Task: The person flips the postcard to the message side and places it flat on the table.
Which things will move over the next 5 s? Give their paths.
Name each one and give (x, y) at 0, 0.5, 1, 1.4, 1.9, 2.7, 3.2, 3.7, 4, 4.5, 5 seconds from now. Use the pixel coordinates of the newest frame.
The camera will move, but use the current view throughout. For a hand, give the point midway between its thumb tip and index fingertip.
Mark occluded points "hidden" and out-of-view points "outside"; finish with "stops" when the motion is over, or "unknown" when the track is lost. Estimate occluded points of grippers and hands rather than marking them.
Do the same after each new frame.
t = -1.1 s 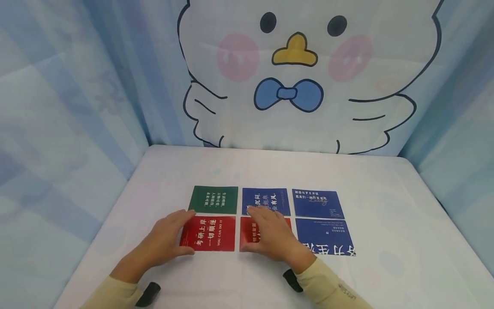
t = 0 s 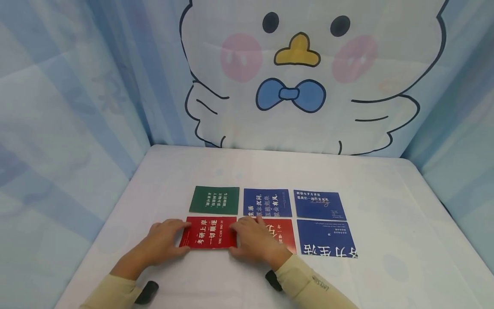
dark red postcard with columns of white text: (210, 233) (209, 229) (208, 227) (210, 218) (210, 225) (209, 231) (210, 233) (209, 234) (209, 234) (199, 234) (199, 234)
left hand: (192, 238) (190, 236) (187, 227) (183, 220) (187, 222) (189, 229) (190, 230) (191, 231) (193, 231) (221, 232) (246, 235)
right hand: (232, 236) (233, 232) (234, 222) (240, 212) (236, 219) (235, 227) (236, 229) (235, 230) (235, 230) (252, 229) (281, 234)

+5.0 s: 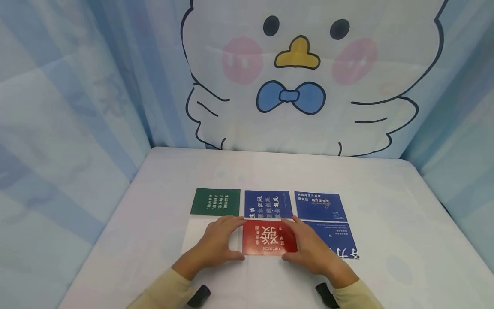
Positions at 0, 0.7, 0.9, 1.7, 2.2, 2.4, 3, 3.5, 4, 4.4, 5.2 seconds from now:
left hand: (248, 237) (251, 239) (252, 240) (251, 239) (251, 239) (251, 241) (251, 243) (252, 242) (252, 239) (248, 233) (245, 223)
right hand: (282, 235) (288, 239) (288, 239) (288, 242) (288, 243) (288, 243) (287, 244) (288, 243) (290, 239) (291, 240) (296, 232)

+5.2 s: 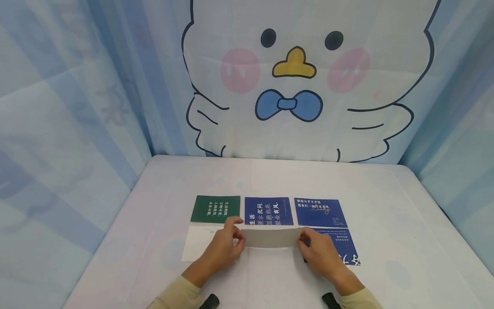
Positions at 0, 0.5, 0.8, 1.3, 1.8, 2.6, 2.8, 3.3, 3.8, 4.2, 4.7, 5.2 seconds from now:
left hand: (246, 229) (243, 228) (245, 229) (246, 233) (246, 238) (247, 243) (247, 244) (247, 244) (247, 242) (247, 243) (253, 240) (283, 233)
right hand: (297, 237) (298, 231) (296, 233) (295, 234) (294, 237) (293, 242) (294, 243) (293, 243) (292, 242) (291, 242) (301, 236) (334, 239)

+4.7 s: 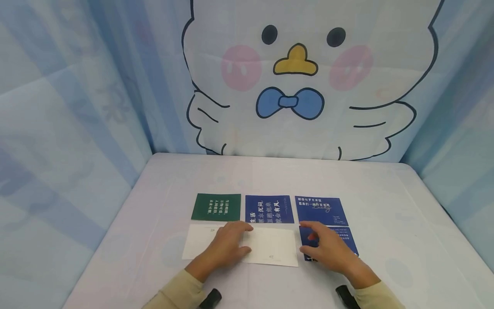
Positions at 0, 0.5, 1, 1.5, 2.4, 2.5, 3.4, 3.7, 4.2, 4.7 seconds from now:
left hand: (254, 238) (283, 231) (309, 243) (312, 249) (309, 246) (308, 246) (308, 239) (308, 233) stops
right hand: (301, 235) (334, 238) (344, 242) (343, 246) (348, 245) (348, 245) (359, 238) stops

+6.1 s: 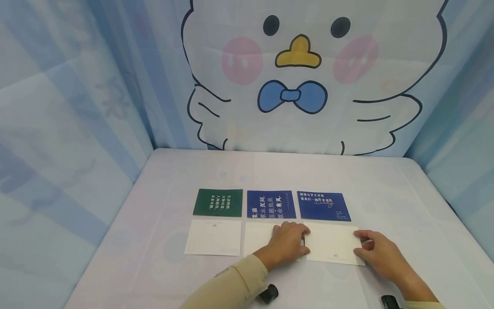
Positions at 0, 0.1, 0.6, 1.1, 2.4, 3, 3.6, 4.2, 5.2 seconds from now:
left hand: (309, 240) (309, 240) (309, 240) (309, 241) (309, 243) (308, 241) (309, 241) (309, 241) (308, 207)
right hand: (356, 240) (356, 240) (356, 240) (355, 240) (350, 242) (349, 242) (350, 242) (349, 242) (349, 208)

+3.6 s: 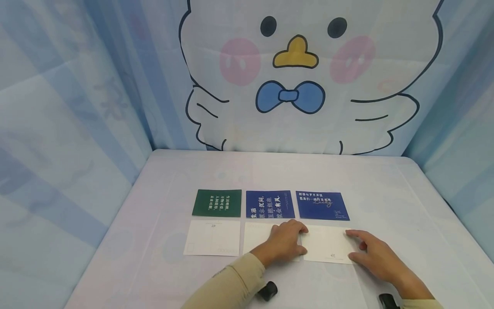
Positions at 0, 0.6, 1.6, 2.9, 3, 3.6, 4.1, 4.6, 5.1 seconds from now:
left hand: (308, 240) (308, 240) (306, 207) (307, 207) (307, 207) (304, 206) (304, 200) (301, 194) (304, 195)
right hand: (349, 241) (348, 241) (347, 208) (338, 208) (339, 208) (344, 204) (350, 201) (355, 195) (354, 198)

